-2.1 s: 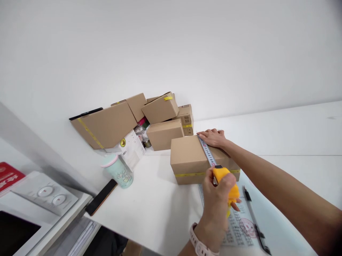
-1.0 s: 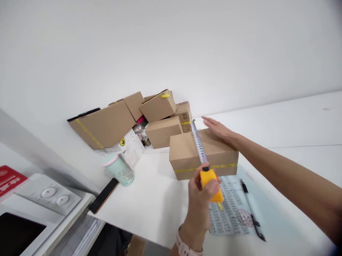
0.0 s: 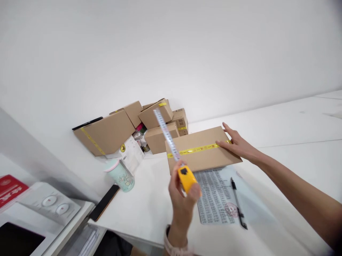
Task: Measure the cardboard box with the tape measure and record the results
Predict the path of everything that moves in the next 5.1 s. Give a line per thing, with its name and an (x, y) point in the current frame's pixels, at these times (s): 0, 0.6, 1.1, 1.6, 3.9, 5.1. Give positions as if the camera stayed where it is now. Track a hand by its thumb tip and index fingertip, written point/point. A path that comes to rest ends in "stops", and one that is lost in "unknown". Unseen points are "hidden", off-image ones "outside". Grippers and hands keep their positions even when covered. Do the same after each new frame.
cardboard box with yellow tape stripe: (202, 150) (200, 149) (200, 150) (200, 152) (202, 144) (192, 152)
yellow tape measure: (188, 178) (225, 202) (230, 207) (232, 211) (157, 158) (185, 144)
black and clear pen: (238, 203) (238, 203) (238, 203) (238, 203) (238, 203) (281, 197)
left hand: (196, 181)/(182, 162) (238, 208)/(218, 183) (245, 213)/(220, 185) (251, 222)/(223, 190) (156, 157)/(153, 150) (203, 164)/(204, 155)
right hand: (217, 140)/(223, 124) (210, 128)/(203, 126) (208, 131)/(195, 130) (210, 132)/(196, 130) (246, 145)/(237, 134) (259, 179)/(251, 178)

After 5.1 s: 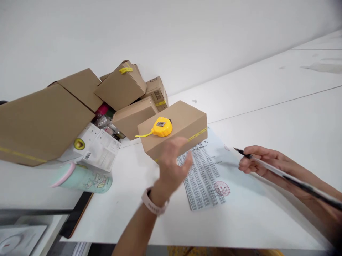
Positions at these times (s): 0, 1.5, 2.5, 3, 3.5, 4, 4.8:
black and clear pen: (286, 176) (252, 158) stops
left hand: (188, 151)/(188, 139) (225, 196)/(225, 181) stops
right hand: (254, 155)/(242, 154) (219, 163)/(231, 169) (219, 163)/(232, 169) stops

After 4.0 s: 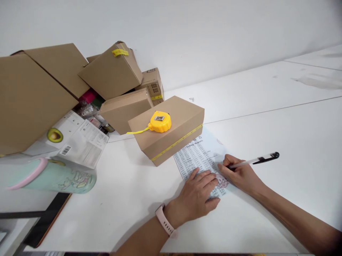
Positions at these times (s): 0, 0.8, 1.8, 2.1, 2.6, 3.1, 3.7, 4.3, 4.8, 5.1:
yellow tape measure: (160, 122) (160, 122) (160, 122) (160, 122) (160, 122) (160, 122) (160, 122) (160, 121) (169, 126) (124, 126)
black and clear pen: (253, 161) (254, 162) (254, 162) (255, 161) (255, 160) (254, 161) (219, 181) stops
right hand: (217, 165)/(230, 172) (217, 164)/(230, 171) (219, 165)/(231, 172) (219, 164)/(231, 171) (219, 165)/(231, 171) (220, 164)/(231, 171) (234, 157)/(223, 147) (244, 150)/(237, 141) (188, 103)/(185, 131) (190, 82)/(194, 91)

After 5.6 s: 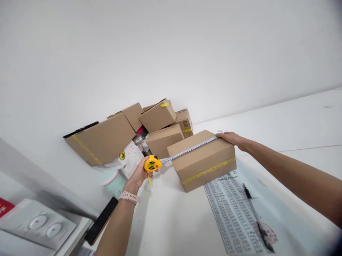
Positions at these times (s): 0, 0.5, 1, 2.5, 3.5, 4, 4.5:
cardboard box with yellow tape stripe: (203, 159) (203, 159) (203, 159) (203, 159) (203, 159) (203, 156) (206, 149)
yellow tape measure: (152, 164) (163, 160) (177, 182) (223, 171) (212, 183) (173, 182) (202, 196)
left hand: (150, 156)/(157, 161) (160, 152)/(167, 155) (178, 183)/(187, 175) (216, 159)/(223, 164) (214, 177)/(206, 172) (176, 180)/(171, 173) (212, 197)/(196, 180)
right hand: (215, 134)/(219, 138) (215, 135)/(218, 142) (211, 127)/(216, 131) (196, 142)/(187, 136) (205, 133)/(197, 125) (227, 141)/(223, 135) (224, 139)/(226, 125)

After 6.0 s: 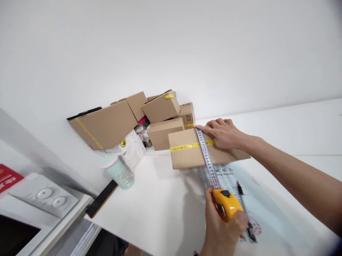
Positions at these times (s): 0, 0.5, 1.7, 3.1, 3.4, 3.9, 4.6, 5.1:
cardboard box with yellow tape stripe: (207, 146) (207, 147) (206, 153) (194, 152) stops
yellow tape measure: (228, 204) (232, 205) (175, 184) (211, 192) (184, 144) stops
black and clear pen: (243, 203) (243, 203) (243, 203) (258, 208) (261, 216) (294, 197) (272, 199) (271, 197)
left hand: (248, 212)/(223, 190) (252, 215)/(223, 189) (182, 184)/(173, 174) (224, 206)/(207, 178) (191, 152)/(182, 137) (237, 198)/(239, 183) (244, 214)/(237, 184) (243, 214)/(236, 185)
right hand: (214, 137)/(197, 126) (212, 136)/(196, 127) (237, 153)/(233, 138) (235, 185)/(249, 199) (243, 197)/(240, 193) (275, 190)/(280, 191) (246, 202)/(252, 208) (247, 204)/(261, 217)

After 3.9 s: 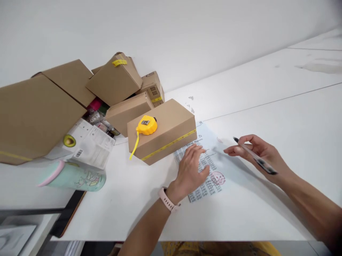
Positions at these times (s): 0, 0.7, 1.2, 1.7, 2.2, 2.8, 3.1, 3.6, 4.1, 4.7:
black and clear pen: (255, 156) (245, 165) (242, 159) (240, 160) (241, 158) stops
left hand: (206, 164)/(206, 150) (212, 174)/(205, 150) stops
right hand: (235, 147)/(238, 147) (213, 165)/(218, 168) (214, 165)/(225, 172) stops

